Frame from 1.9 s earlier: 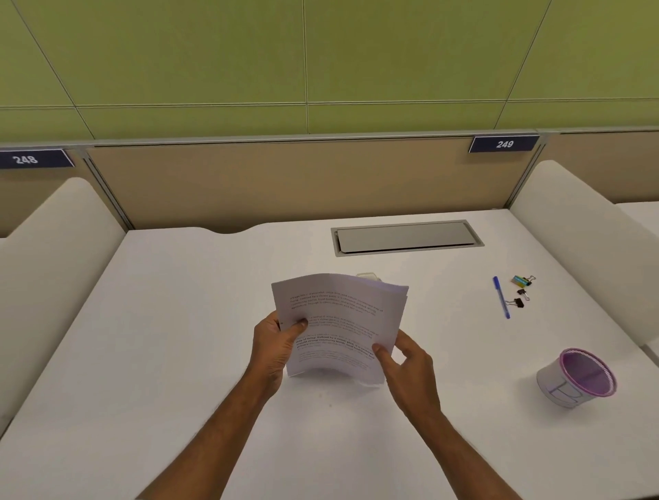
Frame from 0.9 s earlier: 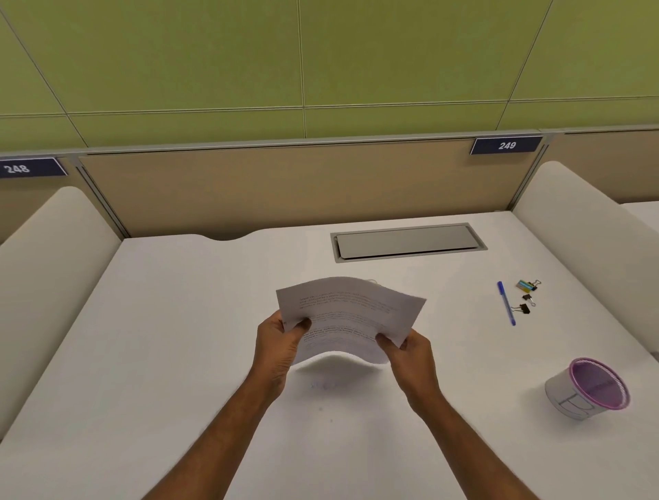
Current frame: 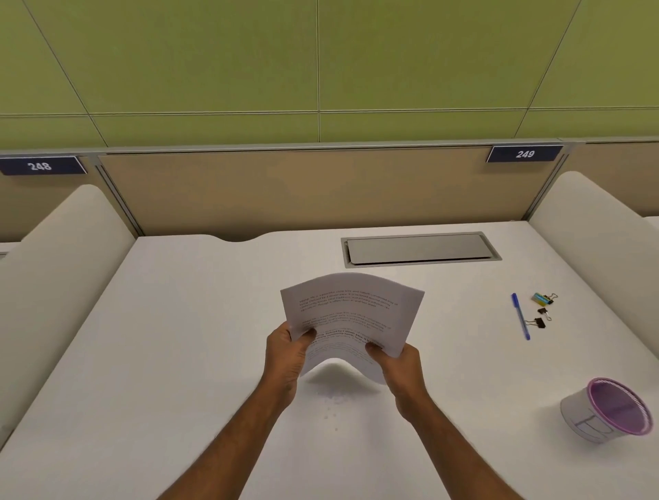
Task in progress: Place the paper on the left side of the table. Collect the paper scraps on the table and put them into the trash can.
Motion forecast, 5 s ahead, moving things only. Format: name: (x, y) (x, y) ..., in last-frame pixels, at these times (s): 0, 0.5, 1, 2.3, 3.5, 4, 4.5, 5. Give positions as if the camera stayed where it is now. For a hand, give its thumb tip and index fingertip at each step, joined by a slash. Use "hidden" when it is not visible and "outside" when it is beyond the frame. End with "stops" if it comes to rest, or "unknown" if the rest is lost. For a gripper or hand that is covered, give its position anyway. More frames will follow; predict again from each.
printed paper sheets: (347, 320) (346, 325) (341, 312) (139, 365) (134, 386) stops
left hand: (315, 329)/(318, 316) (318, 334)/(317, 324) (308, 331)/(308, 319) (94, 374)/(92, 368) (95, 406)/(77, 395) (267, 420)/(256, 396) (291, 413)/(286, 384) (287, 408)/(279, 381)
right hand: (368, 345)/(370, 336) (366, 349)/(371, 335) (365, 342)/(368, 332) (166, 381)/(177, 352) (192, 382)/(204, 369) (366, 414)/(393, 391) (314, 398)/(328, 369) (326, 431)/(358, 382)

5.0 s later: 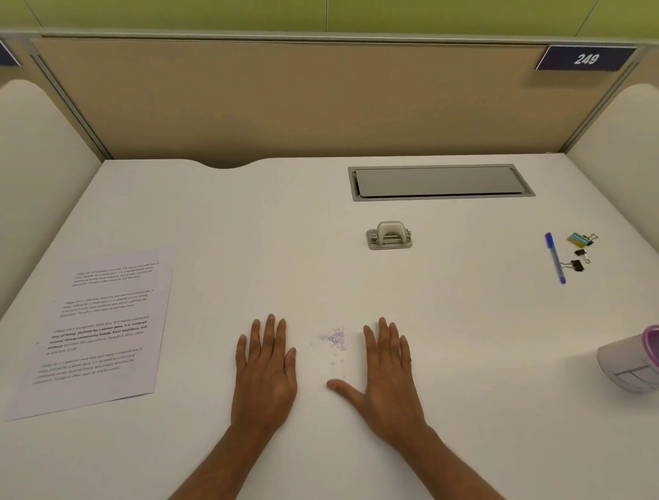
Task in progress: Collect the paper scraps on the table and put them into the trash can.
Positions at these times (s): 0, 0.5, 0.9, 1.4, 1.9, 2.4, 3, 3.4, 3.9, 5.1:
left hand: (287, 353)/(278, 323) (286, 354)/(277, 324) (284, 354)/(278, 324) (292, 351)/(288, 321) (298, 349)/(298, 317) stops
right hand: (334, 378)/(370, 326) (307, 364)/(344, 311) (326, 329)/(355, 302) (349, 309)/(385, 284) (324, 305)/(364, 270) (380, 325)/(395, 305) (350, 323)/(380, 298) (351, 350)/(385, 313) (351, 344)/(384, 308) (339, 356)/(329, 338)

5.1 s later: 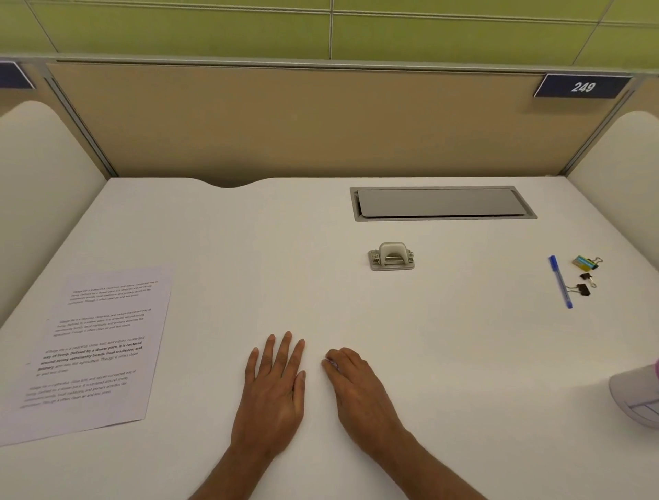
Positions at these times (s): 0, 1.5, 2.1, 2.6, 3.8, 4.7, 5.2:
small pile of paper scraps: (333, 363) (342, 357) (380, 350) (557, 356) outside hidden hidden
left hand: (297, 375)/(297, 341) (297, 376)/(297, 343) (313, 369)/(313, 336) (447, 368)/(445, 335) (501, 385)/(492, 352) (490, 386)/(486, 351) (349, 397)/(334, 363)
right hand: (339, 382)/(329, 362) (350, 363)/(337, 357) (380, 361)/(372, 346) (573, 371)/(550, 347) outside outside (454, 383)/(455, 375)

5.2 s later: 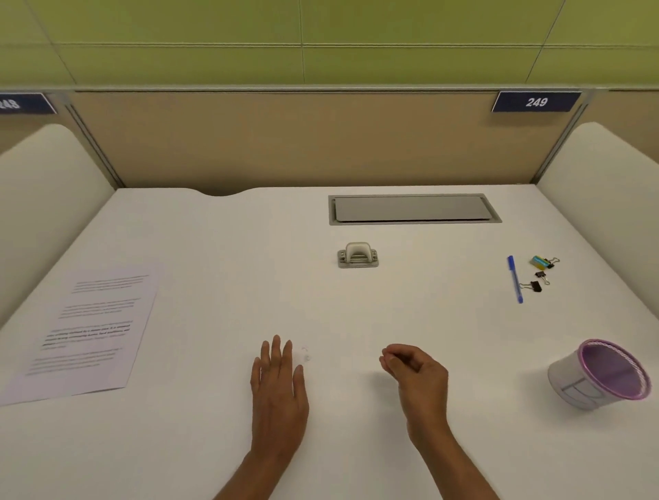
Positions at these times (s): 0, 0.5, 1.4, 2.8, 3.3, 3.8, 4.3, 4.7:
tiny white paper scraps: (305, 355) (305, 355) hidden (287, 358) (284, 356) (295, 351) (339, 346) (358, 367)
left hand: (295, 370)/(287, 343) (290, 383)/(275, 358) (285, 385)/(271, 363) (284, 386)/(271, 361) (284, 385)/(270, 359) (282, 389)/(271, 365) (287, 381)/(277, 359) (293, 369)/(290, 354)
right hand: (389, 360)/(387, 351) (329, 368)/(317, 342) (303, 360)/(286, 348) (299, 357)/(289, 357) (289, 360)/(283, 357) (301, 348)/(291, 348) (335, 352)/(331, 339) (348, 349)/(343, 343)

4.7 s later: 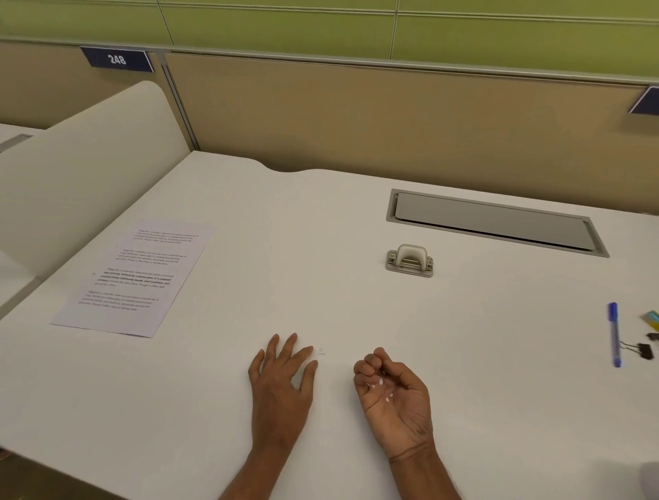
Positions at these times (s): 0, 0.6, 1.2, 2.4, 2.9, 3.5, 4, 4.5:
tiny white paper scraps: (383, 388) (388, 378) (381, 372) (393, 379) (389, 375) stops
left hand: (312, 367)/(313, 349) (317, 358)/(320, 359) (371, 374)/(375, 374) (323, 355)/(322, 345) (313, 358)/(321, 362) (390, 386)/(397, 378) (315, 363)/(311, 353) (310, 359)/(321, 366)
right hand: (376, 364)/(371, 356) (390, 351)/(379, 346) (386, 348)/(361, 339) (399, 351)/(375, 339) (395, 354)/(366, 344) stops

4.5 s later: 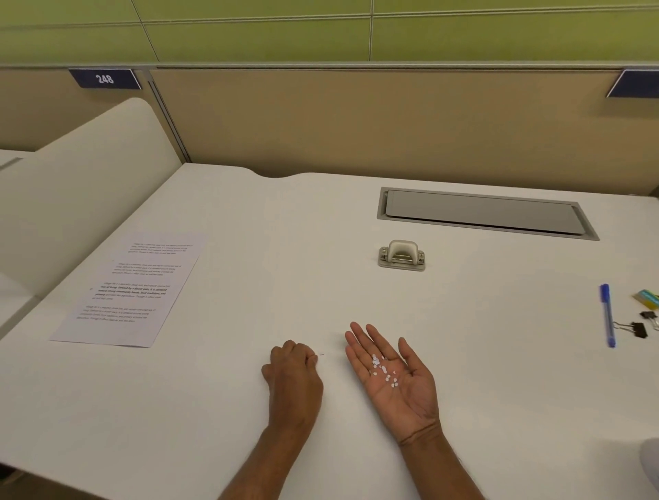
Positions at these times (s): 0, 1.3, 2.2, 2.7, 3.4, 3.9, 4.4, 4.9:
tiny white paper scraps: (384, 371) (383, 371) (384, 371) (383, 372) (383, 372) (386, 373) (385, 373) (432, 392)
left hand: (306, 359)/(317, 364) (359, 366)/(369, 362) (316, 357)/(315, 349) (318, 351)/(324, 353) (309, 354)/(321, 353) (370, 373)/(380, 373) (367, 374)/(382, 368) (302, 382)/(310, 365)
right hand: (390, 345)/(360, 339) (391, 341)/(360, 339) (392, 341)/(359, 340) (392, 342)/(359, 340) (392, 341)/(360, 339) (392, 342)/(361, 341) (391, 341)/(359, 338) (435, 351)/(419, 354)

